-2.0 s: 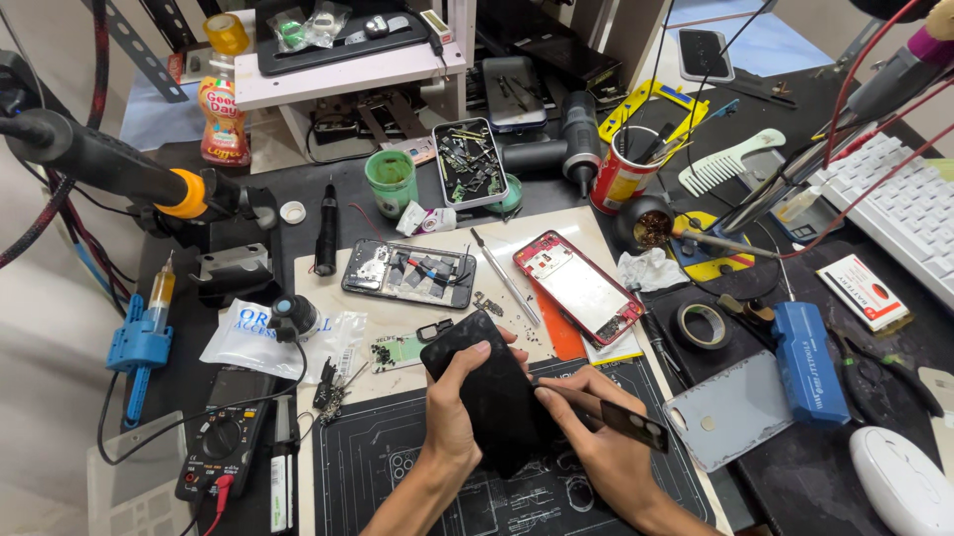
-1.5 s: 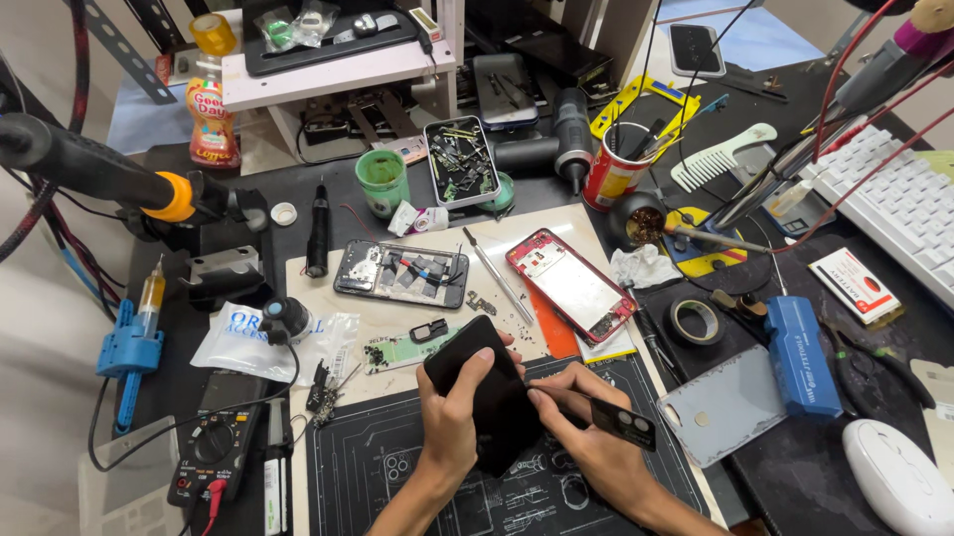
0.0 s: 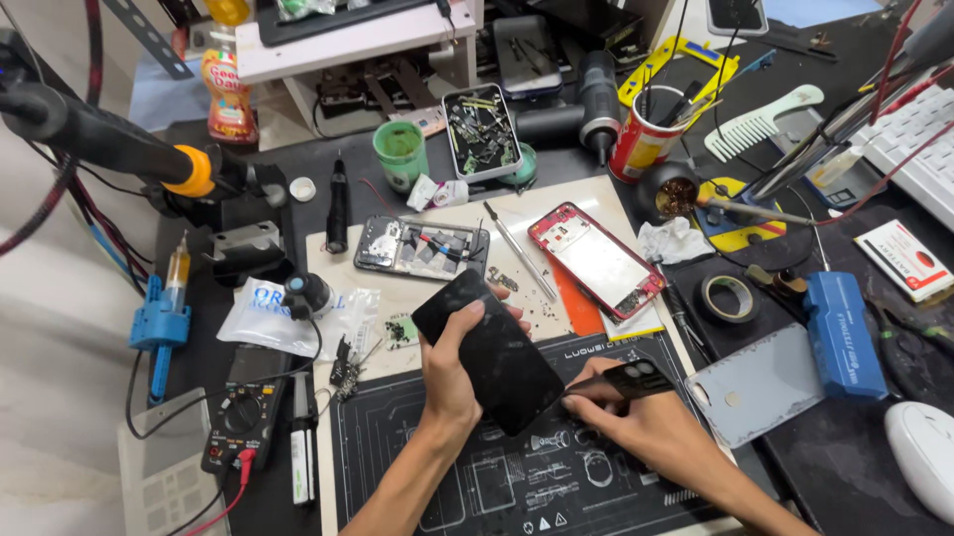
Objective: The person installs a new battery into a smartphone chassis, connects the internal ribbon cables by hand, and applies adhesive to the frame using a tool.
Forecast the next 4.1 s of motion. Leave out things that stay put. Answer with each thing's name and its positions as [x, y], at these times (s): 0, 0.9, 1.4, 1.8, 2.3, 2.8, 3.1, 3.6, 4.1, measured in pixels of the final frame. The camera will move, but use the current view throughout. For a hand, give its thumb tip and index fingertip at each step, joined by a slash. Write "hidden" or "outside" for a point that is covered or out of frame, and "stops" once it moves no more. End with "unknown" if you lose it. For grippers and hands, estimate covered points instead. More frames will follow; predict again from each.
black smartphone screen panel: [489, 353] [531, 353] [596, 421] [561, 410] [610, 421] [612, 421] [612, 425] [574, 459] [577, 457]
thin black pry card tool: [619, 383] [655, 374] [647, 372] [703, 347] [720, 394] [714, 416] [701, 437] [712, 431] [714, 431]
left hand: [478, 306]/[501, 294] [514, 317]/[535, 286] [578, 384]/[574, 329] [628, 444]/[598, 349] [636, 467]/[598, 382] [637, 470]/[597, 385] [638, 467]/[599, 397] [501, 425]/[483, 406] [440, 389]/[460, 377]
right hand: [572, 404]/[582, 400] [591, 387]/[581, 385] [609, 404]/[606, 397] [633, 356]/[627, 346] [653, 397]/[643, 378] [646, 416]/[641, 393] [642, 417]/[644, 402] stops

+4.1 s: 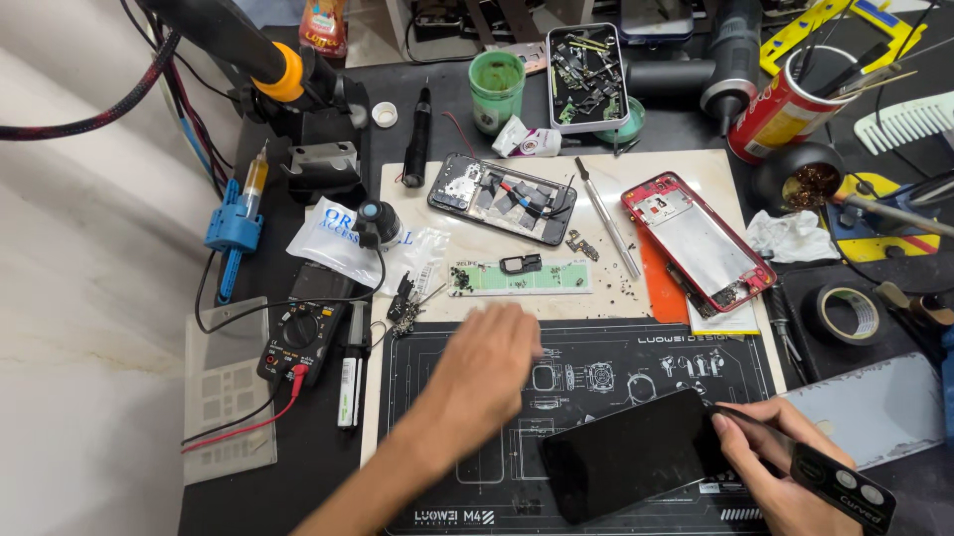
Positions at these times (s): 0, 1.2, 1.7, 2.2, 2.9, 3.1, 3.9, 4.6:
black smartphone screen panel: [634, 454] [688, 433] [686, 438] [680, 435] [659, 433] stops
thin black pry card tool: [806, 465] [803, 457] [782, 452] [784, 433] [775, 441] [776, 453] [784, 418] [788, 423]
left hand: [503, 356]/[527, 348] [702, 489]/[673, 395] [697, 486]/[677, 394] [688, 487]/[671, 386] [669, 483]/[665, 377] [671, 483]/[667, 377] [675, 475]/[659, 373] [659, 485]/[662, 381]
right hand: [719, 427]/[723, 421] [723, 424]/[732, 424] [717, 411]/[720, 405] [713, 407]/[720, 405] [705, 409]/[719, 407] [711, 410]/[718, 407] [718, 391]/[712, 384] [714, 401]/[707, 389]

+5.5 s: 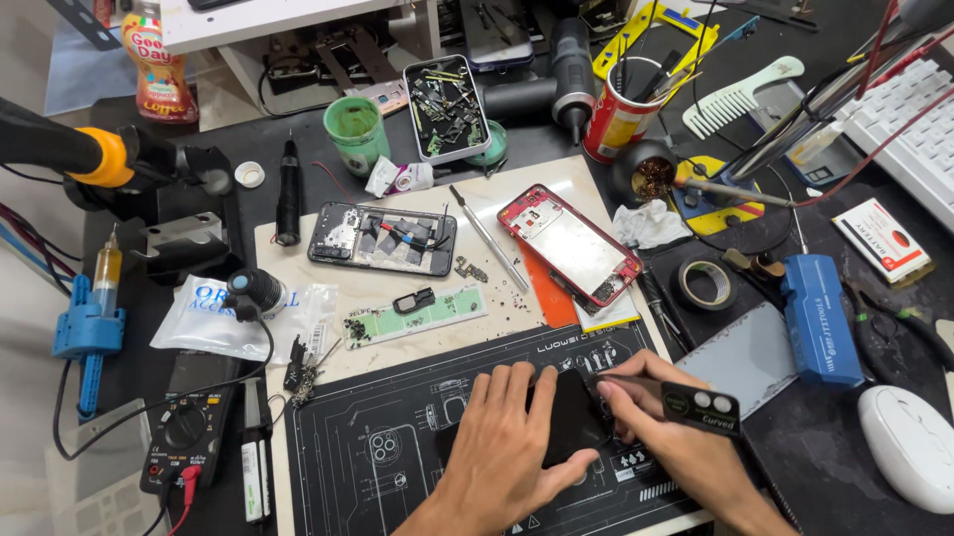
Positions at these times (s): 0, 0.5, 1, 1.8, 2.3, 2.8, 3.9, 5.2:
black smartphone screen panel: [560, 421] [561, 420] [561, 419] [558, 425] [561, 428] [556, 422] [555, 433] [558, 443]
thin black pry card tool: [672, 400] [667, 405] [656, 423] [639, 423] [640, 419] [652, 401] [652, 394] [648, 424]
left hand: [591, 465]/[546, 375] [590, 462]/[544, 375] [588, 464]/[544, 376] [587, 464]/[547, 378] [586, 463]/[547, 380] [578, 466]/[552, 370] [579, 474]/[555, 378] [580, 483]/[558, 387]

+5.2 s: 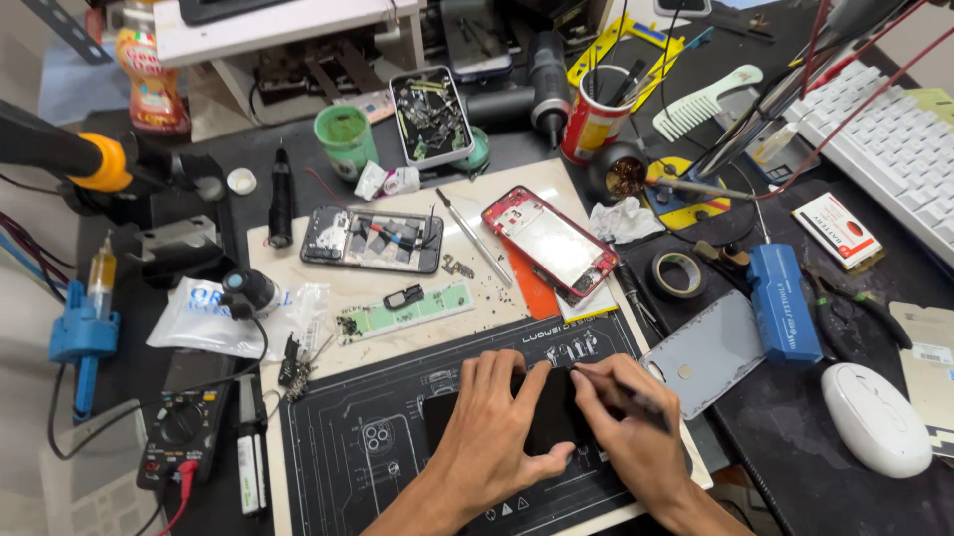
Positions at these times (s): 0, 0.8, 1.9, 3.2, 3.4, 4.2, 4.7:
black smartphone screen panel: [543, 417] [530, 390] [532, 396] [534, 392] [533, 385] [534, 391] [537, 392]
thin black pry card tool: [626, 396] [654, 386] [634, 402] [629, 387] [638, 383] [637, 399] [629, 388]
left hand: [564, 454]/[541, 365] [561, 421]/[508, 343] [560, 424]/[512, 348] [559, 420]/[513, 346] [561, 416]/[512, 342] [558, 424]/[517, 347] [559, 428]/[514, 351]

